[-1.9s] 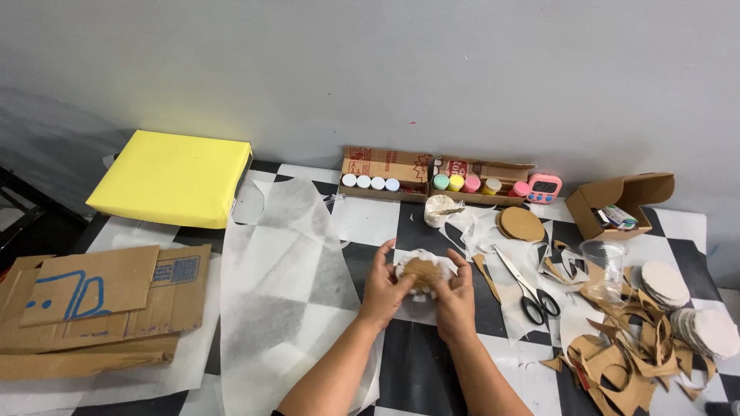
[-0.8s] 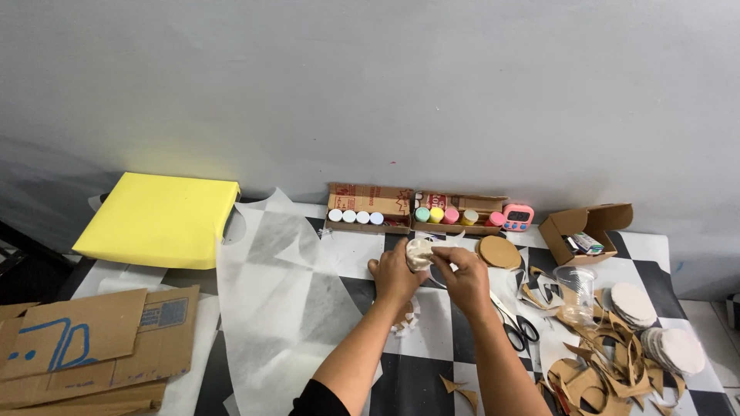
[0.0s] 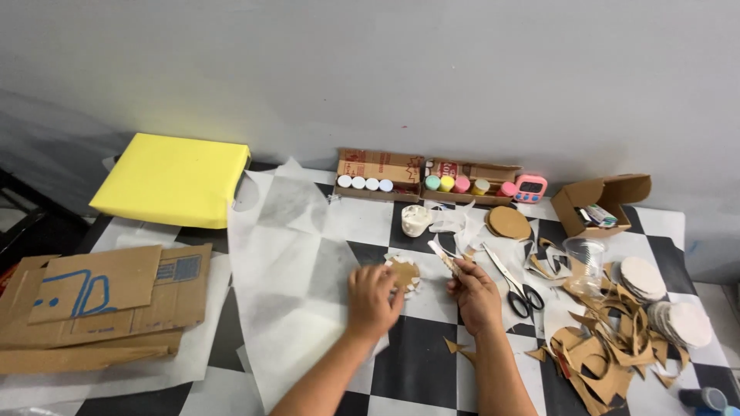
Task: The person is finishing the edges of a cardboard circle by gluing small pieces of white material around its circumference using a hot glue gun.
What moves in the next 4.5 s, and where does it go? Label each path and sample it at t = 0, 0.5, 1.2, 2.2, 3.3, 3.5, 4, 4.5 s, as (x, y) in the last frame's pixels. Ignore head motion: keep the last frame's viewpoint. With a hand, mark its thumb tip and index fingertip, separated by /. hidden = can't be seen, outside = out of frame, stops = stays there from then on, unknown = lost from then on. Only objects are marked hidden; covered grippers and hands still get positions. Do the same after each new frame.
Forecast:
cardboard circle with white fringe: (402, 275) (401, 291) stops
flat glue applicator stick: (446, 259) (436, 281) (429, 282) stops
left hand: (401, 288)/(397, 280) (391, 298)/(396, 289) (388, 314)/(385, 292) (413, 335)/(402, 303) stops
right hand: (460, 274)/(455, 261) (455, 285)/(446, 273) (444, 288)/(442, 278) (436, 288)/(434, 282) stops

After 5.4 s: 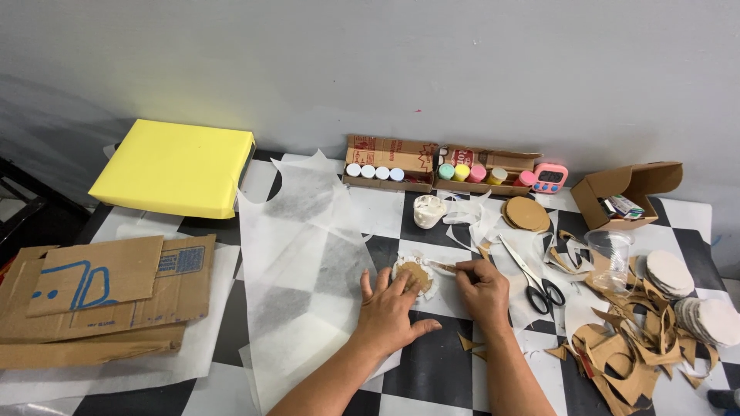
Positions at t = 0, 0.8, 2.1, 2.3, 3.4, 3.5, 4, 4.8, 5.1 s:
flat glue applicator stick: (445, 267) (452, 267) (431, 283) (433, 283) (428, 281) (433, 282) (433, 282) (446, 286) (445, 286)
left hand: (442, 324)/(419, 287) (390, 289)/(414, 262) (392, 294)/(407, 251) (391, 294)/(407, 251) (391, 296)/(396, 246) (391, 296)/(396, 247) (391, 296)/(398, 248) stops
right hand: (462, 272)/(457, 267) (470, 270)/(466, 264) (450, 281)/(442, 278) (453, 283)/(446, 280) (446, 281)/(440, 275) (452, 281)/(444, 276) (453, 282)/(445, 275) (462, 283)/(455, 278) (464, 282)/(455, 276)

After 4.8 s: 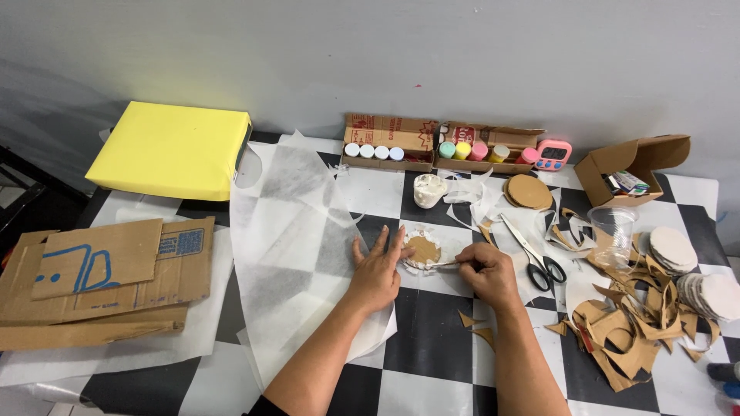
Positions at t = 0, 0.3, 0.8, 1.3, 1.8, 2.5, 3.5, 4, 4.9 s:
flat glue applicator stick: (446, 265) (445, 264) (447, 261) (452, 257) (456, 253) (459, 255) (459, 253) (458, 252) (456, 261)
right hand: (463, 261)/(456, 256) (464, 260)/(455, 255) (465, 260)/(458, 255) (474, 258)/(466, 252) (476, 256)/(468, 249) (477, 258)/(470, 251) (477, 256)/(470, 248) (475, 254)/(470, 248) (472, 261)/(467, 254)

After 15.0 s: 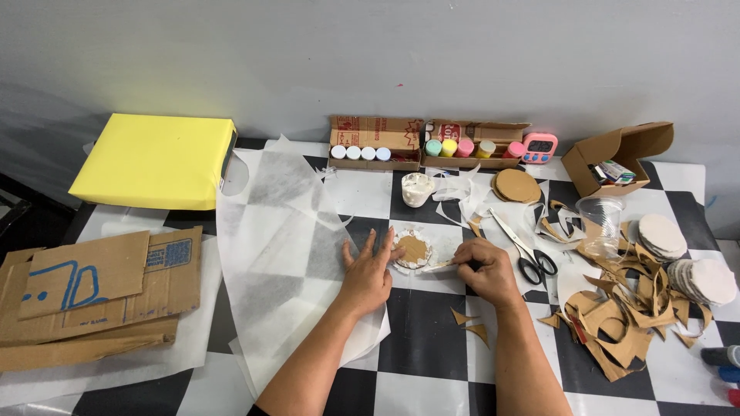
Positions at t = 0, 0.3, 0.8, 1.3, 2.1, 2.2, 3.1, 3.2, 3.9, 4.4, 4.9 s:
flat glue applicator stick: (442, 267) (439, 268) (437, 269) (435, 267) (439, 268) (442, 265) (423, 266) (426, 269) (415, 264) (426, 264) (429, 230)
right hand: (458, 265)/(453, 263) (457, 266)/(452, 264) (456, 268)/(450, 264) (457, 268)/(450, 264) (459, 269)/(453, 267) (461, 268)/(457, 264) (442, 269)/(437, 266) (445, 268)/(437, 266) (433, 267)/(425, 263) (448, 263)/(439, 257) (453, 244)/(452, 223)

